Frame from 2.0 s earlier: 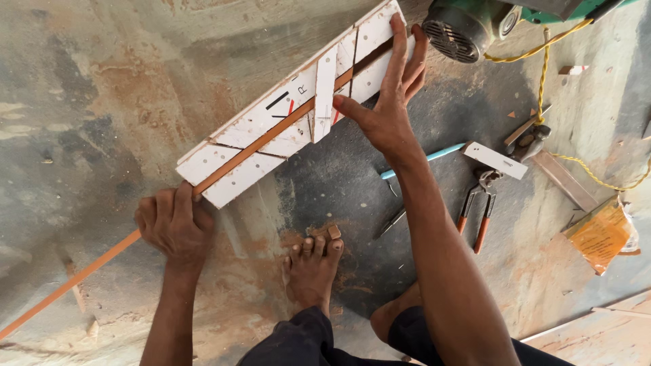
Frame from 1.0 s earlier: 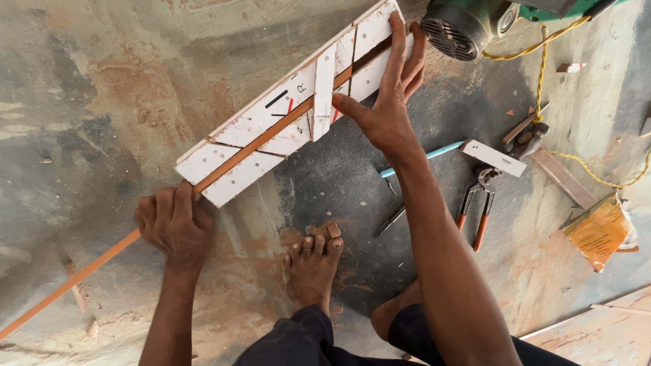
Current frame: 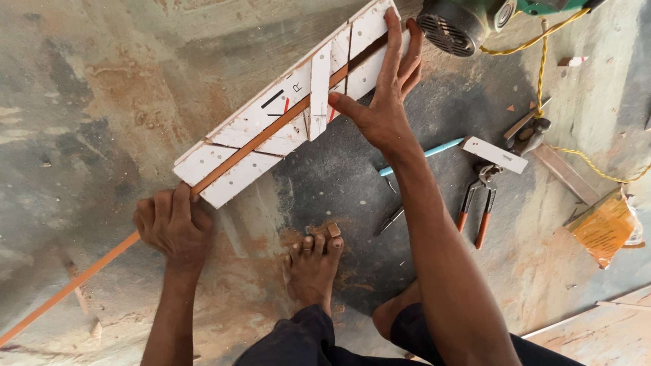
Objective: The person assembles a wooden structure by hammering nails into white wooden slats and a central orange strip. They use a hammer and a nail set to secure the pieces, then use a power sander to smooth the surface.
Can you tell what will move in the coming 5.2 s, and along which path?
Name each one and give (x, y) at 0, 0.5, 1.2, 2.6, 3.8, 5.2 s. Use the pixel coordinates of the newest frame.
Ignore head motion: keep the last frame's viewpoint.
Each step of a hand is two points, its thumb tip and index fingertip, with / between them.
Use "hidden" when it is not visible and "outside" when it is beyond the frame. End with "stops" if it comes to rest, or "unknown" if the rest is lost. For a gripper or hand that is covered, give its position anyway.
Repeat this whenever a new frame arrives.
thin metal chisel: (390, 220) (390, 220) (390, 220) (390, 220) (398, 195) (374, 117)
left hand: (189, 188)/(190, 187) (190, 187)/(190, 184) (186, 186)/(186, 181) (312, 210)/(307, 197) (347, 152)/(314, 71) (354, 135)/(316, 60)
right hand: (323, 108)/(393, 30) (322, 103)/(391, 28) (324, 101)/(389, 29) (453, 150)/(452, 144) (405, 200)/(404, 189) (383, 128)/(383, 117)

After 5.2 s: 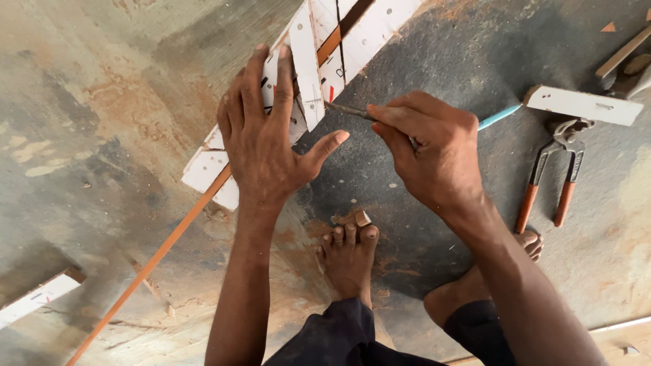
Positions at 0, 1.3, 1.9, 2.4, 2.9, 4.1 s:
hammer with wooden handle: (637, 77) (637, 77) (613, 180) (590, 277) (506, 153) (467, 143)
thin metal chisel: (356, 112) (384, 110) (392, 74) (384, 80) (393, 91) (383, 84)
left hand: (348, 133)/(284, 56) (376, 109)/(370, 93) (385, 86)/(372, 69) (380, 98)/(375, 78) (386, 105)/(374, 81) (378, 92)/(345, 80)
right hand: (374, 122)/(371, 109) (553, 124)/(564, 109) (515, 165)/(522, 158) (506, 203)/(505, 202) (475, 196)/(469, 201) (442, 176)/(470, 178)

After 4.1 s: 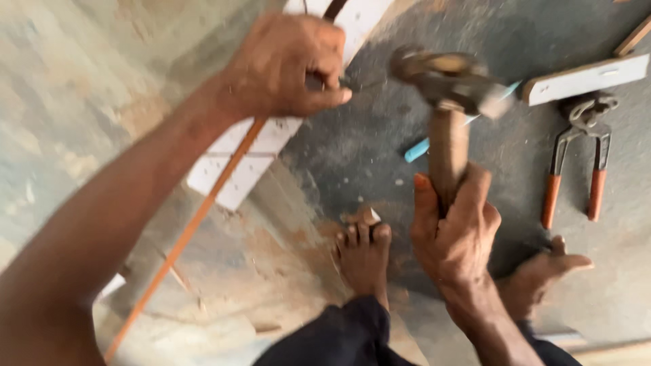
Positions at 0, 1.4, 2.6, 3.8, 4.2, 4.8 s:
hammer with wooden handle: (449, 137) (432, 183) (430, 133) (381, 154) (392, 179) (337, 181)
thin metal chisel: (344, 84) (312, 24) (353, 72) (307, 96) (307, 96) (317, 100)
left hand: (346, 95)/(313, 87) (308, 20)/(323, 10) (346, 81)/(344, 67) (265, 32)/(279, 19) (231, 38)/outside (213, 74)/(207, 64)
right hand: (418, 168)/(448, 169) (421, 191)/(422, 206) (419, 160)/(425, 166) (377, 170)/(402, 156) (389, 189)/(396, 198) (337, 99)/(340, 85)

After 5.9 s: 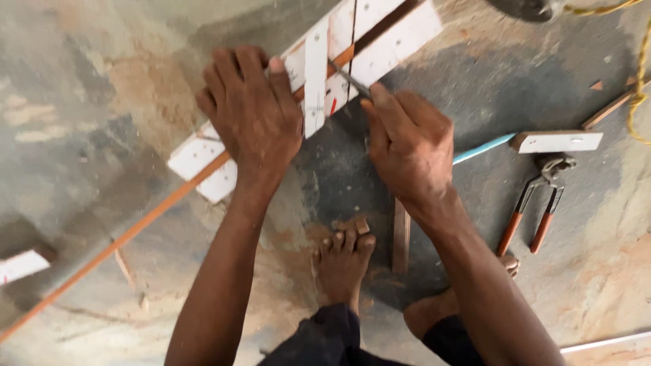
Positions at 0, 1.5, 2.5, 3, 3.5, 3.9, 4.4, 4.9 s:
hammer with wooden handle: (402, 211) (453, 188) (454, 184) (427, 174) (397, 196) stops
thin metal chisel: (354, 82) (369, 78) (359, 83) (369, 79) (356, 67) (364, 60) (342, 52) (338, 46)
left hand: (274, 58)/(265, 63) (346, 71)/(284, 59) (341, 67)/(283, 58) (342, 70)/(285, 60) (280, 46)/(274, 52) (281, 45)/(267, 71) stops
right hand: (366, 91)/(373, 81) (441, 189)/(411, 199) (419, 187)/(428, 188) (407, 181)/(403, 194) (416, 143)/(425, 140) (377, 86)/(383, 80) (349, 60)/(359, 56) (354, 69)/(366, 73)

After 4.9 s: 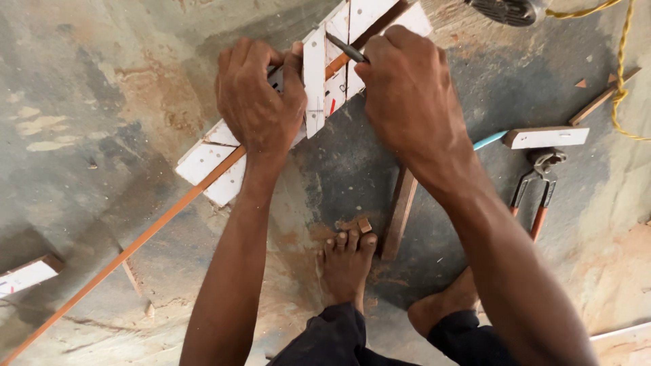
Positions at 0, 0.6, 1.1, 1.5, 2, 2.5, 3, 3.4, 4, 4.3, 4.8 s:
hammer with wooden handle: (405, 188) (405, 188) (405, 188) (405, 188) (405, 188) (405, 188) (405, 188) (405, 188) (405, 188) (419, 163) (584, 244)
thin metal chisel: (349, 50) (343, 59) (384, 7) (342, 116) (333, 123) (343, 129) (330, 148) (326, 137) (338, 184) (341, 196) (341, 196)
white slat with angled end: (314, 81) (314, 81) (314, 81) (314, 81) (309, 89) (314, 91) (315, 93) (312, 86) (308, 65) (327, 95) (437, 167)
left hand: (300, 49)/(282, 74) (291, 42)/(276, 73) (293, 39)/(274, 70) (265, 49)/(276, 41) (311, 61)/(285, 61) (314, 64)/(291, 74) (318, 65)/(296, 71) (314, 61)/(295, 67) (314, 71)/(297, 72) (315, 95)/(338, 87) (436, 179)/(427, 161)
right hand: (365, 70)/(375, 74) (353, 73)/(372, 75) (403, 13)/(409, 16) (351, 122)/(354, 114) (336, 127)/(353, 148) (349, 140)/(362, 156) (331, 156)/(336, 164) (331, 147)/(345, 166) (352, 192)/(367, 195) (392, 187)/(433, 159) (538, 269)/(539, 258)

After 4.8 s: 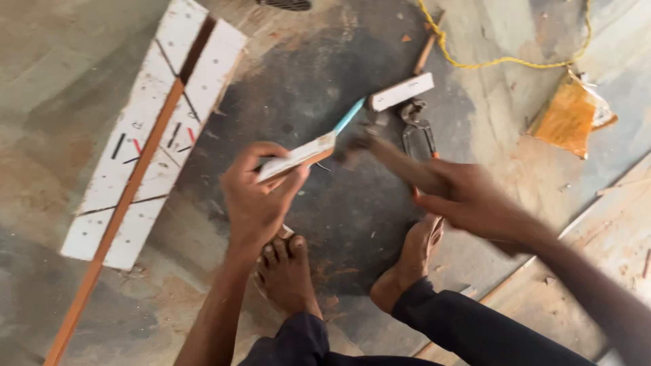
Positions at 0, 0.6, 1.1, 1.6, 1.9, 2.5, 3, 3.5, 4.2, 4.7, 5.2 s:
hammer with wooden handle: (407, 170) (484, 243) (486, 234) (486, 234) (486, 234) (486, 234) (494, 193) (430, 134) (416, 142) (416, 143) (419, 185)
white slat with angled end: (297, 160) (317, 147) (324, 123) (335, 112) (337, 107) (345, 118) (343, 116) (343, 122) (344, 125) (343, 120) (314, 115)
short white rectangular block: (402, 93) (402, 93) (370, 110) (351, 82) (363, 96) stops
left hand: (301, 170)/(287, 159) (315, 162)/(304, 137) (331, 141)/(315, 131) (337, 132)/(321, 122) (338, 133)/(321, 127) (351, 131)/(332, 129) (351, 129)/(333, 136) (352, 135)/(334, 143) (351, 134)/(336, 140) (350, 132)/(336, 140) (328, 121)/(318, 109)
right hand: (416, 202)/(416, 192) (481, 239)/(491, 236) (363, 101)/(371, 94) (349, 105)/(365, 88) (379, 132)/(402, 101) (448, 234)/(483, 226) (474, 217)/(481, 200) (409, 174)/(424, 172) (406, 173)/(417, 169) (399, 169)/(411, 166) (402, 208)/(401, 219)

